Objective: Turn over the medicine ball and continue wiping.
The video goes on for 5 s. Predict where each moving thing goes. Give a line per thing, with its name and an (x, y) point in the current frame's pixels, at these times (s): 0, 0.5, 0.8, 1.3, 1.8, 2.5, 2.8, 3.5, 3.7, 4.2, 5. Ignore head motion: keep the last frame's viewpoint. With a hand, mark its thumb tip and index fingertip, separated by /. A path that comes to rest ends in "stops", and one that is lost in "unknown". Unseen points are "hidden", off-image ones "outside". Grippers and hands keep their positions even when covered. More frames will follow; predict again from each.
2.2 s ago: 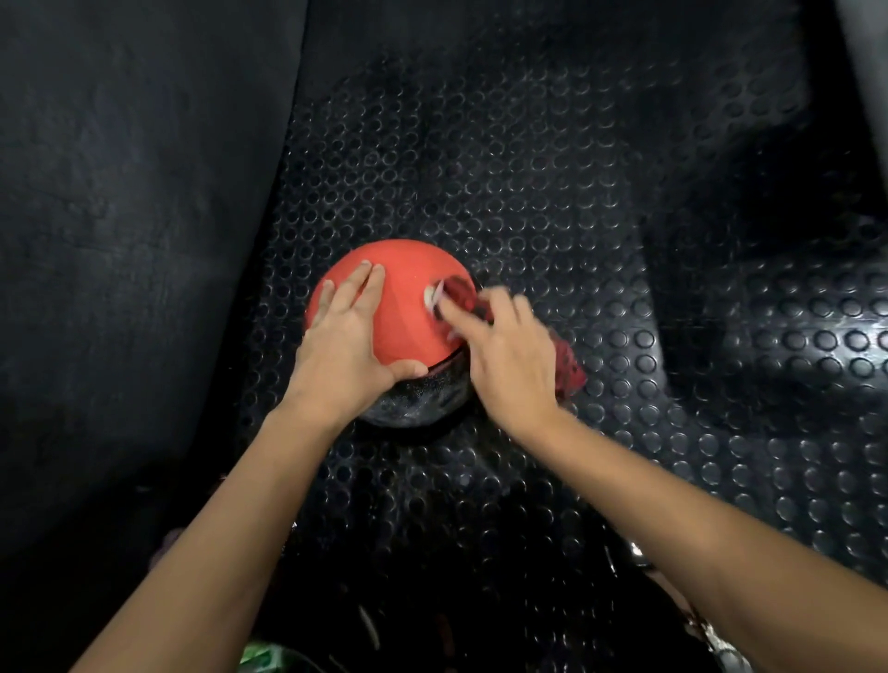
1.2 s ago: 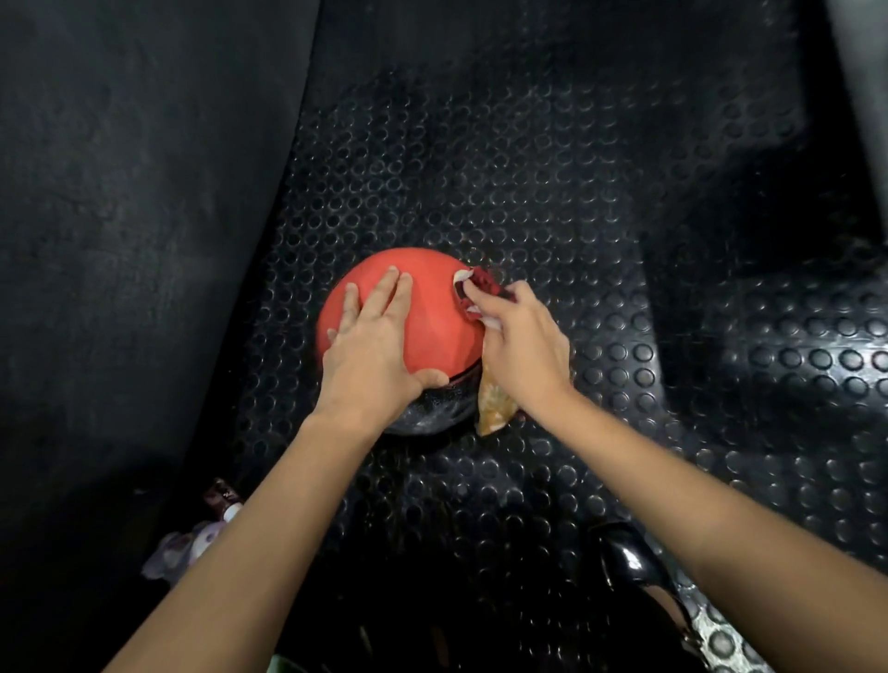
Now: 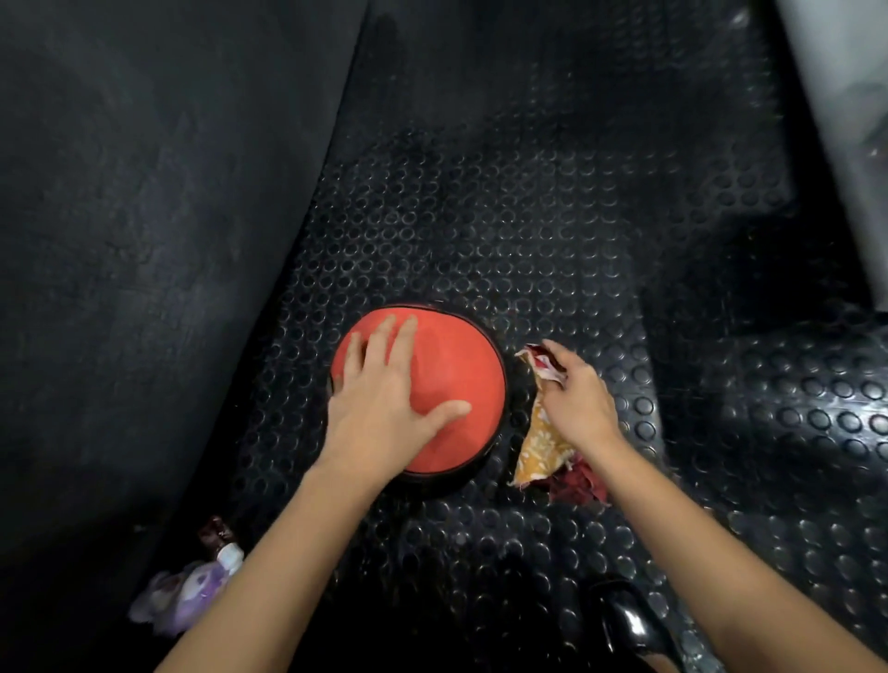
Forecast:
red and black 4 kg medicine ball: (419, 391) (425, 393) (425, 387) (428, 391) (424, 389) (424, 390) (428, 389) (429, 389) (434, 381) (447, 314) (447, 359)
red and yellow patterned cloth: (552, 430) (525, 394) (519, 405) (522, 394) (513, 389) (515, 409) (506, 429) (524, 435) (527, 428) (541, 344) (551, 369)
left hand: (473, 401)/(412, 307) (409, 454)/(408, 331) (466, 433)/(427, 309) (459, 443)/(426, 318) (457, 438)/(423, 314) (462, 437)/(422, 314) (466, 434)/(421, 313) (356, 331)/(370, 343) (358, 320)/(390, 338) (387, 303)/(359, 298) (445, 411)/(429, 285)
right hand: (548, 376)/(543, 337) (517, 341)/(510, 316) (497, 355)/(486, 333) (513, 336)/(501, 320) (475, 344)/(458, 323) (506, 370)/(490, 339) (506, 387)/(492, 354) (530, 363)/(493, 386) (527, 350)/(501, 378) (530, 264)/(542, 274) (528, 289)/(517, 291)

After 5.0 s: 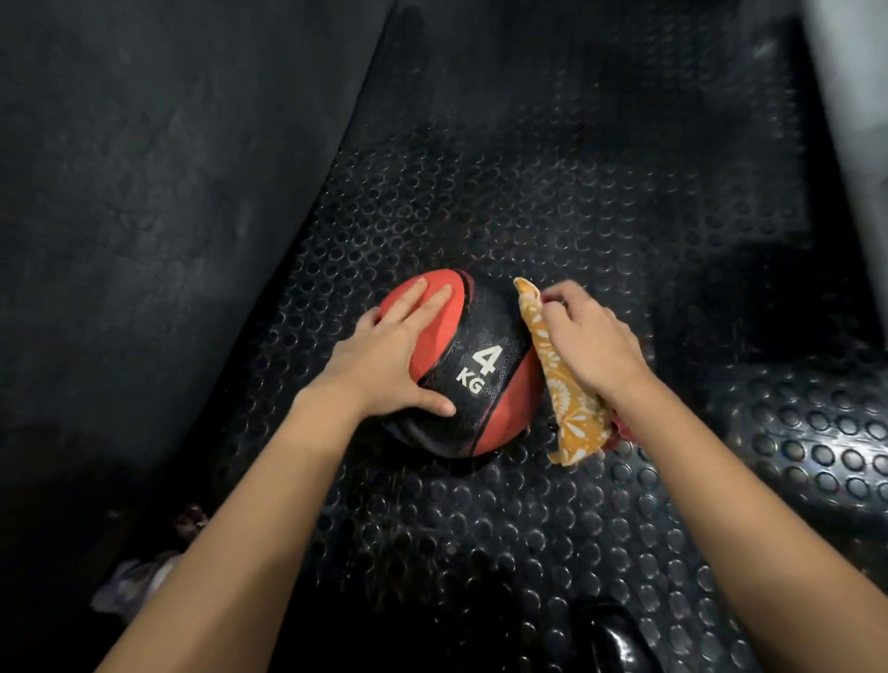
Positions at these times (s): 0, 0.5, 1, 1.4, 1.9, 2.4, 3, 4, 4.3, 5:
red and black 4 kg medicine ball: (459, 362) (453, 363) (456, 366) (447, 363) (450, 367) (452, 369) (446, 371) (422, 371) (426, 367) (428, 365)
red and yellow patterned cloth: (566, 382) (531, 389) (530, 384) (519, 410) (527, 370) (522, 354) (535, 374) (508, 394) (513, 405) (516, 410)
left hand: (454, 416)/(447, 284) (467, 420)/(443, 280) (471, 422)/(443, 282) (459, 425)/(428, 284) (469, 434)/(425, 291) (474, 434)/(426, 291) (462, 439)/(416, 296) (444, 430)/(379, 302) (448, 426)/(380, 298) (451, 420)/(378, 296)
right hand: (550, 297)/(537, 298) (461, 354)/(453, 335) (465, 336)/(457, 325) (457, 366)/(445, 354) (461, 299)/(452, 284) (474, 279)/(463, 269) (497, 299)/(487, 288) (460, 319)/(447, 304) (462, 339)/(451, 322) (462, 354)/(451, 339)

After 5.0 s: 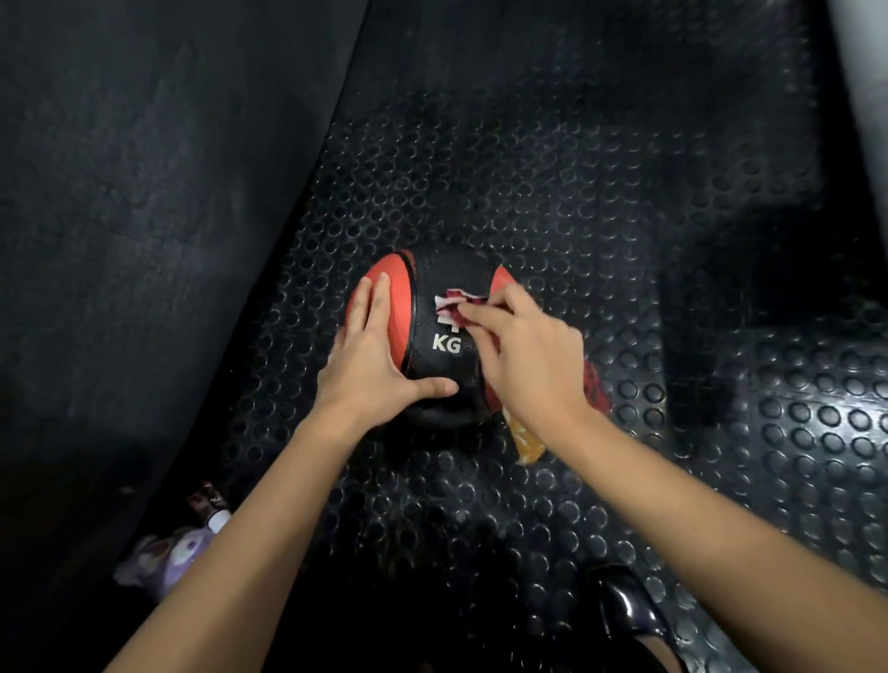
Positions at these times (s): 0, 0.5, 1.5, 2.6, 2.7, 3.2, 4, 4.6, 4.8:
red and black 4 kg medicine ball: (433, 336) (435, 337) (436, 328) (452, 326) (446, 326) (440, 332) (440, 326) (437, 332) (442, 334)
red and yellow patterned cloth: (523, 377) (526, 338) (513, 393) (526, 372) (526, 356) (509, 367) (539, 346) (506, 363) (516, 340)
left hand: (458, 390)/(380, 267) (462, 389)/(384, 270) (463, 365)/(375, 258) (471, 380)/(427, 243) (467, 382)/(421, 246) (472, 379)/(409, 251) (458, 350)/(414, 232) (465, 354)/(437, 247) (470, 361)/(441, 247)
right hand: (468, 323)/(456, 308) (497, 258)/(488, 247) (481, 344)/(474, 325) (466, 335)/(452, 323) (462, 312)/(448, 302) (480, 311)/(470, 292) (508, 279)/(493, 266) (464, 295)/(449, 275) (498, 262)/(484, 249)

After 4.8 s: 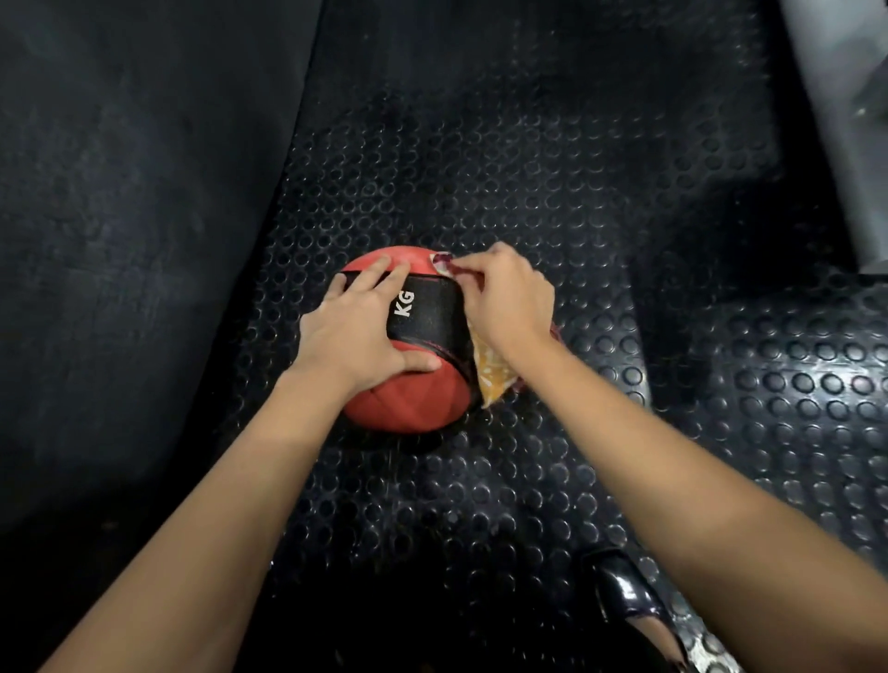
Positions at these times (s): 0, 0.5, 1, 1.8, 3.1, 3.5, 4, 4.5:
red and black 4 kg medicine ball: (412, 339) (400, 339) (394, 337) (419, 339) (409, 346) (423, 342) (430, 335) (433, 339)
red and yellow patterned cloth: (487, 337) (486, 375) (455, 359) (512, 382) (485, 341) (499, 347) (499, 380) (503, 336)
left hand: (441, 363)/(404, 252) (428, 369)/(383, 255) (430, 355)/(368, 254) (350, 262)/(362, 307) (356, 269)/(361, 246) (359, 273)/(365, 254) (372, 267)/(379, 244) (373, 280)/(385, 252)
right hand: (461, 262)/(447, 250) (430, 334)/(414, 319) (445, 287)/(440, 273) (515, 303)/(485, 325) (443, 283)/(469, 288) (442, 272)/(445, 266) (439, 372)/(428, 349) (433, 297)/(432, 293)

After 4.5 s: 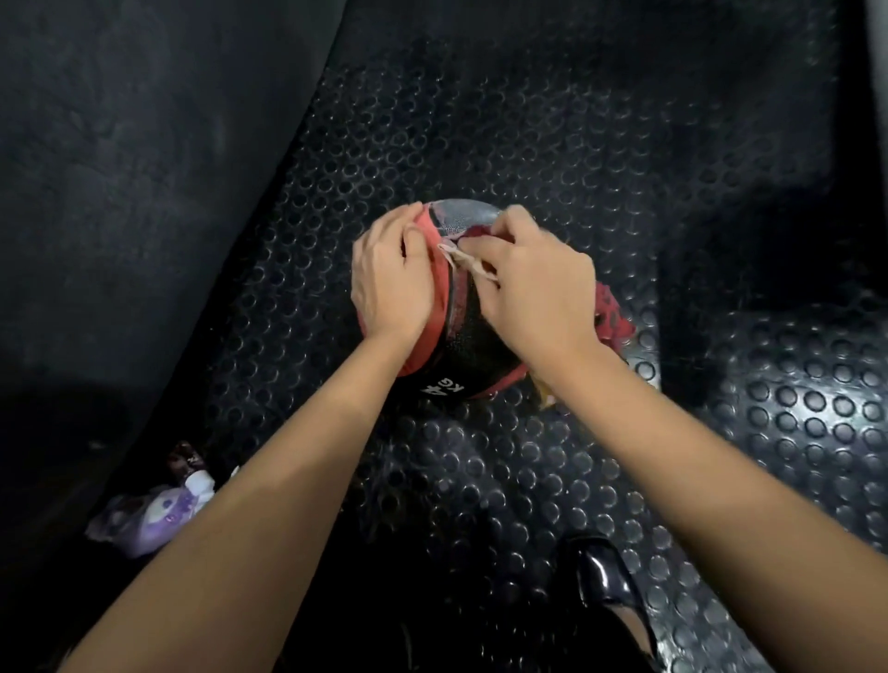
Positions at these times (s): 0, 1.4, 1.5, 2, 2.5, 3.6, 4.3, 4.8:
red and black 4 kg medicine ball: (455, 301) (440, 297) (442, 296) (444, 296) (443, 300) (437, 298) stops
red and yellow patterned cloth: (536, 305) (503, 312) (510, 318) (497, 361) (511, 327) (507, 348) (510, 350) (503, 374)
left hand: (403, 228)/(417, 200) (415, 223)/(410, 197) (418, 226)/(409, 197) (400, 224)/(406, 196) (400, 233)/(404, 203) (377, 240)/(380, 208) stops
right hand: (469, 252)/(466, 249) (470, 314)/(495, 249) (489, 294)/(508, 247) (479, 365)/(461, 314) (500, 318)/(484, 266) (523, 317)/(518, 257) (522, 304)/(529, 241) (497, 343)/(507, 279)

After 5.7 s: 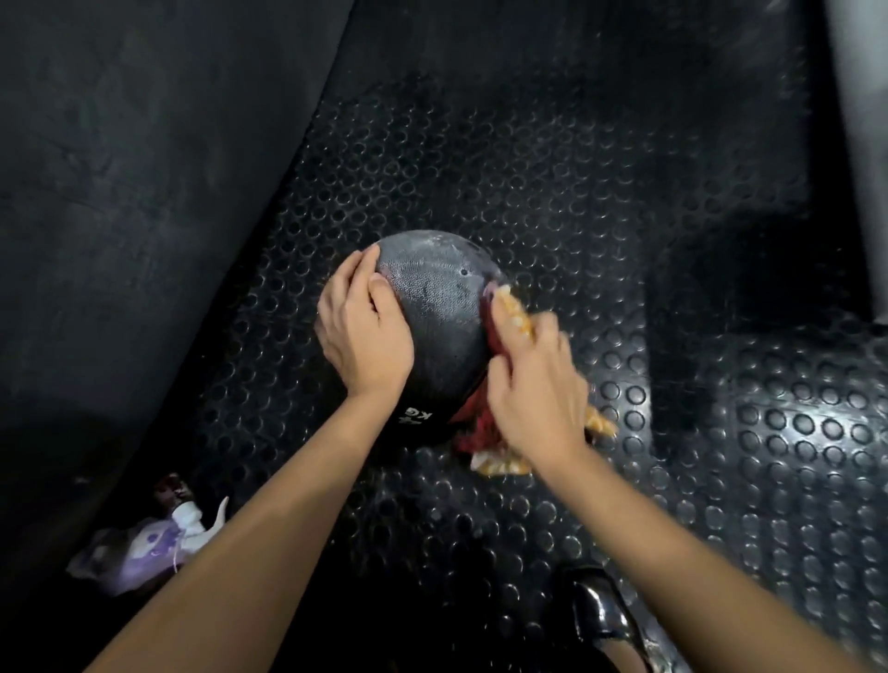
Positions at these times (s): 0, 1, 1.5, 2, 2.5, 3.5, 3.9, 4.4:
red and black 4 kg medicine ball: (423, 333) (422, 329) (420, 328) (428, 325) (427, 325) (434, 323) stops
red and yellow patterned cloth: (504, 382) (495, 361) (511, 360) (497, 366) (503, 350) (505, 333) (502, 332) (502, 372)
left hand: (372, 276)/(373, 243) (381, 269)/(380, 239) (377, 269)/(376, 237) (395, 264)/(382, 236) (392, 266)/(388, 234) (399, 269)/(404, 235) (407, 271)/(411, 236) (411, 263)/(416, 230)
right hand: (498, 345)/(495, 283) (474, 309)/(497, 324) (508, 312)/(511, 307) (479, 327)/(489, 297) (493, 304)/(495, 279) (491, 296)/(488, 280) (482, 299)/(474, 278) (484, 353)/(469, 317)

